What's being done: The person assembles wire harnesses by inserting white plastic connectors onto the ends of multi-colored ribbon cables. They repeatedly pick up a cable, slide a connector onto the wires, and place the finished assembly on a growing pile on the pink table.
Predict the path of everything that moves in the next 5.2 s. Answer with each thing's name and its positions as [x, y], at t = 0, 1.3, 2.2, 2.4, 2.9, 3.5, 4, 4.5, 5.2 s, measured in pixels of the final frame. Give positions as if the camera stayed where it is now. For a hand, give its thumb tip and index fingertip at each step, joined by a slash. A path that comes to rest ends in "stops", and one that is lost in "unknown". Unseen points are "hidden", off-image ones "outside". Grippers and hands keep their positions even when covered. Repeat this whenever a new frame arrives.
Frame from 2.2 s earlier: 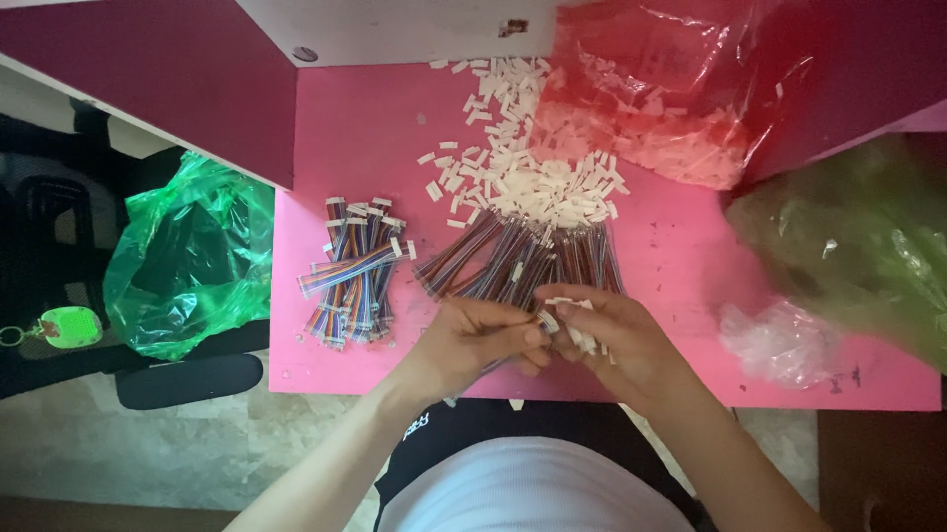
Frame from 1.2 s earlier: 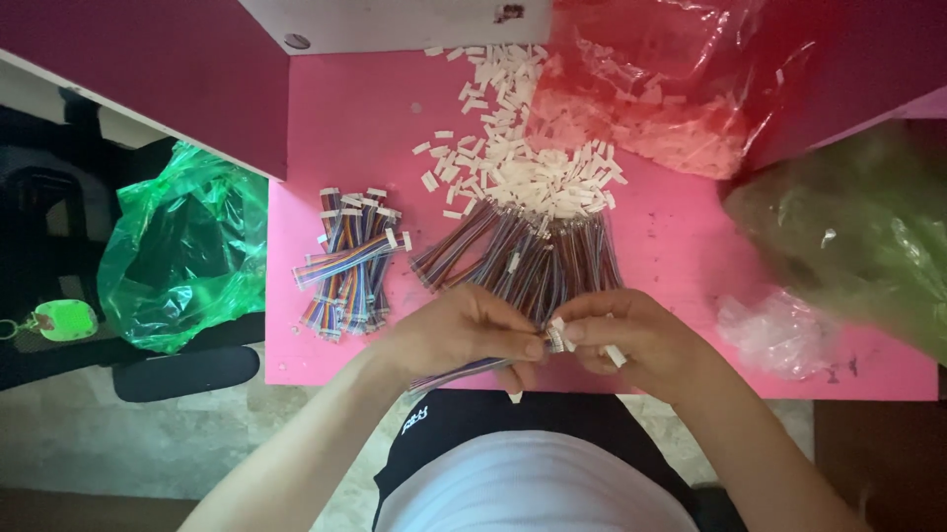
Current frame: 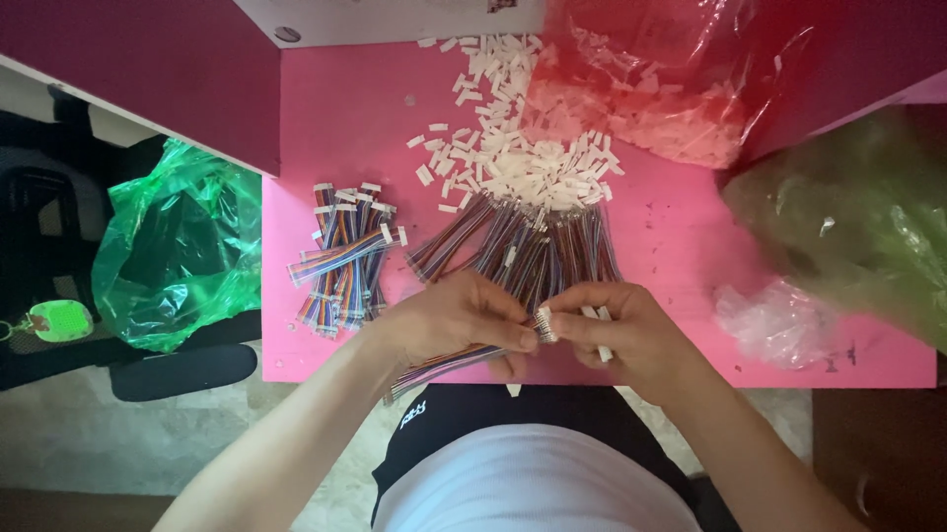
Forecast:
multi-colored ribbon cable: [463, 356] [472, 359] [485, 318] [481, 313] [457, 323] [346, 252] [339, 259] stops
handful of white plastic connectors: [599, 331] [601, 330] [587, 320] [565, 320] [538, 328] [585, 306] [553, 341] [520, 379] hidden
white plastic connector: [545, 319] [549, 321] [540, 302] [521, 301] [495, 318] [423, 259] [371, 218] stops
left hand: [530, 341]/[531, 352] [537, 344]/[536, 351] [523, 322]/[511, 342] [502, 320]/[488, 328] [470, 330]/[463, 341] [394, 238]/[378, 212] [479, 284]/[474, 289] [495, 312]/[505, 309] [491, 332]/[513, 314]
right hand: [559, 322]/[547, 316] [559, 323]/[551, 322] [548, 310]/[541, 307] [527, 313]/[520, 306] [499, 327]/[496, 327] [586, 253]/[559, 263] [500, 306]/[502, 310] [498, 332]/[500, 354] [504, 357]/[489, 371]

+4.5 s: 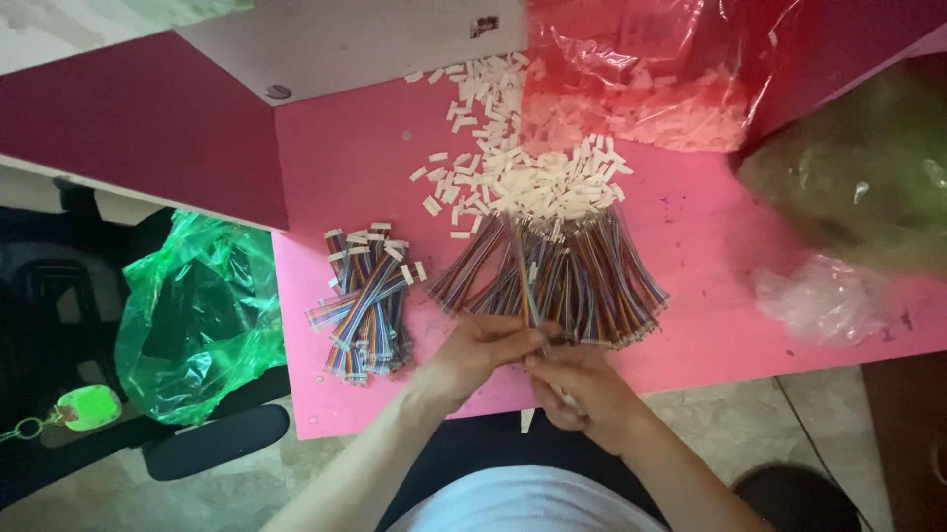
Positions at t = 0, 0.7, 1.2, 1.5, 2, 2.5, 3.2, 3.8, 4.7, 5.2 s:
multi-colored ribbon cable: [528, 293] [534, 320] [478, 419] [472, 439] [457, 413] [434, 448] [424, 437] [428, 438] [423, 425] [432, 424]
handful of white plastic connectors: [571, 402] hidden hidden hidden [566, 358] [576, 380] [580, 388] [589, 391] [586, 385] [566, 360]
white plastic connector: hidden hidden hidden hidden hidden [534, 362] [527, 365] [533, 371] [522, 367] [515, 363]
left hand: [537, 336]/[546, 331] [538, 359]/[556, 337] [519, 325]/[530, 323] [530, 350]/[541, 350] [515, 333]/[529, 340] [517, 380]/[524, 391] [513, 386]/[512, 398] [513, 387]/[512, 396] [506, 385]/[503, 393] [510, 377]/[507, 387]
right hand: [541, 355]/[546, 378] [553, 382]/[539, 397] [557, 347]/[545, 355] [551, 309]/[568, 352] [554, 298]/[527, 312] [546, 341]/[528, 342] [546, 353]/[527, 353] [551, 362]/[533, 354] [537, 361]/[526, 355] [522, 371]/[518, 362]

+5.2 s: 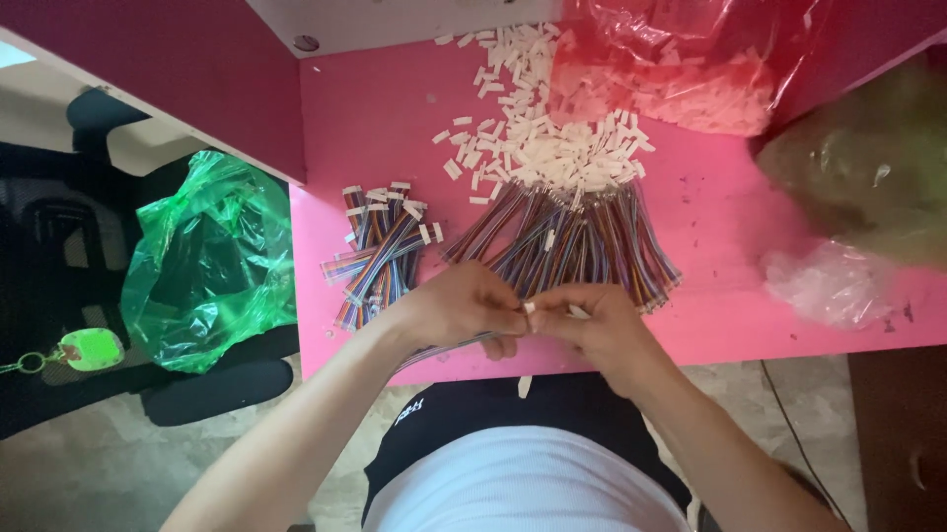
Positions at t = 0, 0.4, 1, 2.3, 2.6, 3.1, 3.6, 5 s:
multi-colored ribbon cable: [456, 344] [475, 327] [390, 266] [372, 266] stops
multi-colored ribbon cable: hidden hidden hidden [522, 254] [517, 281] [523, 334] [489, 328] [468, 333]
handful of white plastic connectors: [579, 312] [576, 308] hidden hidden hidden hidden [584, 309] [599, 333]
white plastic connector: [530, 309] [530, 304] hidden [425, 249] stops
left hand: [523, 323]/[519, 335] [514, 321]/[508, 335] [439, 249]/[437, 256] [530, 264]/[544, 268] [516, 225]/[529, 232] [557, 287]/[568, 292] [529, 284]/[540, 291] [536, 316]/[536, 329]
right hand: [534, 321]/[530, 313] [536, 317]/[530, 309] [608, 257]/[598, 262] [542, 327]/[537, 327] [546, 344]/[542, 352] [564, 263]/[547, 266] [576, 285]/[551, 260] [572, 302]/[556, 305]

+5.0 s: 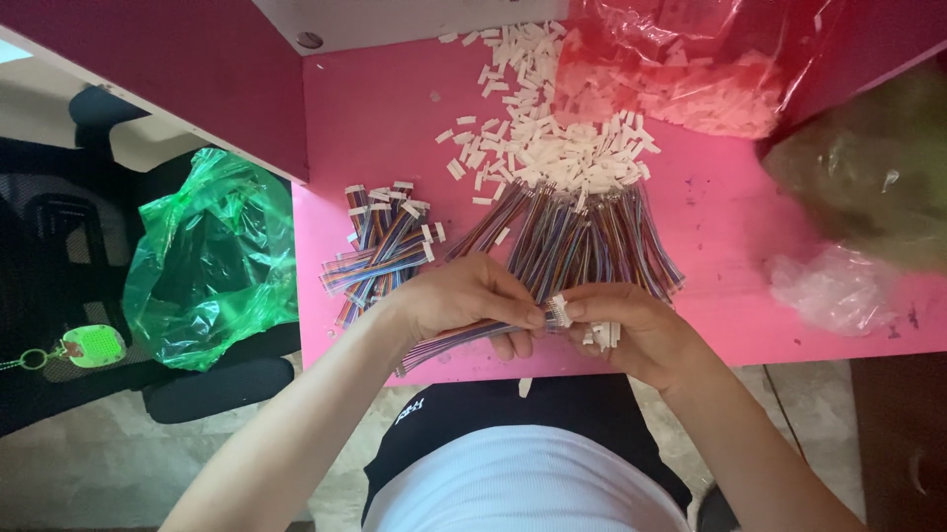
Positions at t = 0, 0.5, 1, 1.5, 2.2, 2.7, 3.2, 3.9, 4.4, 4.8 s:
multi-colored ribbon cable: [471, 334] [471, 333] [474, 333] [472, 331] [477, 339] [472, 340] [493, 307] [374, 273] stops
handful of white plastic connectors: [601, 335] [607, 337] [606, 335] [615, 334] [605, 340] [589, 320] [586, 341] [643, 290] [618, 325] [594, 359]
white plastic connector: [561, 309] [555, 307] [556, 305] [558, 312] [552, 308] [542, 318] [541, 305] [475, 277] [431, 258] [431, 258]
left hand: [538, 318]/[538, 331] [538, 321]/[536, 334] [540, 323]/[538, 333] [538, 321]/[540, 333] [540, 325]/[537, 334] [529, 324]/[527, 339] [526, 318]/[518, 333] [468, 263]/[447, 248] [542, 322]/[530, 337] [538, 296]/[564, 297]
right hand: [574, 305]/[558, 307] [571, 305]/[554, 310] [570, 302]/[557, 304] [571, 319]/[560, 310] [562, 318]/[555, 313] [551, 330]/[545, 321] [547, 317]/[543, 312] [633, 246]/[618, 253] [574, 315]/[580, 332] [556, 323]/[547, 332]

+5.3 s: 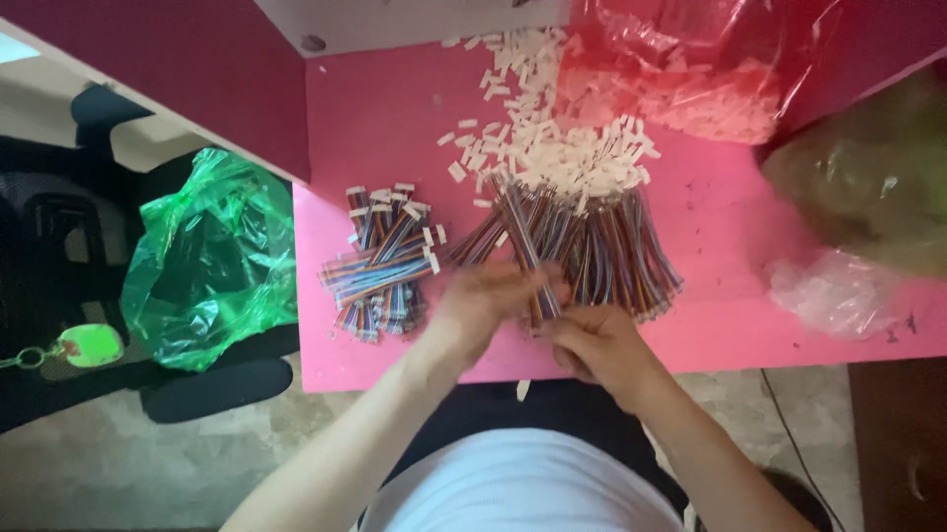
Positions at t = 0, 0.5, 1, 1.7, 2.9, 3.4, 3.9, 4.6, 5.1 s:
multi-colored ribbon cable: [527, 254] [519, 298] [516, 347] [506, 348] [504, 348] [505, 352] [500, 346] [488, 361] [479, 363]
handful of white plastic connectors: hidden hidden hidden hidden hidden hidden hidden [589, 345] [612, 342]
left hand: [538, 274]/[553, 272] [508, 223]/[527, 224] [554, 305]/[562, 308] [548, 302]/[556, 310] [546, 303]/[556, 309] [544, 309]/[555, 317] [539, 297]/[550, 307] [538, 332]/[547, 336] [543, 341]/[547, 352]
right hand: [549, 329]/[540, 346] [533, 365]/[525, 379] [574, 264]/[580, 296] [570, 276]/[550, 289] [584, 269]/[547, 290] [584, 281]/[559, 320] [566, 281]/[544, 285] [566, 303]/[555, 308] [571, 310]/[562, 304]

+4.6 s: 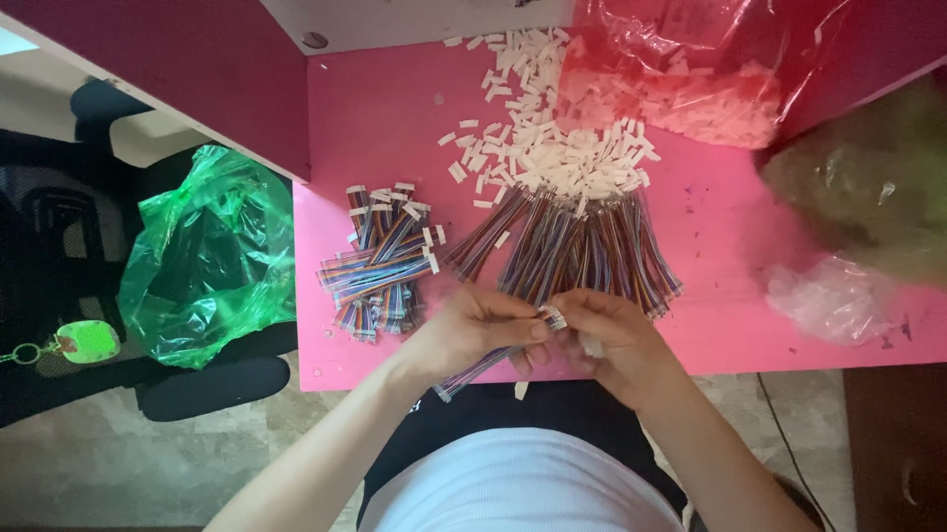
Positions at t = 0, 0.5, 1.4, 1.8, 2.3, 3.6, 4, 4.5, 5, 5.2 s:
multi-colored ribbon cable: [490, 359] [481, 361] [472, 350] [468, 347] [472, 346] [501, 312] [507, 313] [498, 313] [390, 273] [390, 273]
handful of white plastic connectors: [590, 344] [614, 341] [609, 352] [610, 349] [604, 319] [594, 317] [589, 315] [617, 318] [644, 321] hidden
white plastic connector: hidden [564, 313] [563, 326] [560, 326] [553, 313] [549, 308] [544, 305] [537, 309] [440, 248] [440, 248]
left hand: [539, 331]/[549, 335] [545, 340]/[549, 351] [541, 337]/[539, 349] [541, 337]/[536, 348] [541, 331]/[537, 343] [533, 320]/[528, 339] [537, 324]/[524, 338] [526, 323]/[516, 338] [538, 327]/[501, 318] [531, 317]/[519, 321]
right hand: [568, 302]/[557, 307] [573, 309]/[564, 302] [582, 331]/[557, 316] [580, 328]/[556, 314] [559, 327]/[550, 317] [555, 322]/[549, 317] [552, 320]/[544, 312] [543, 321]/[538, 318] [630, 264]/[614, 272] [570, 312]/[562, 315]

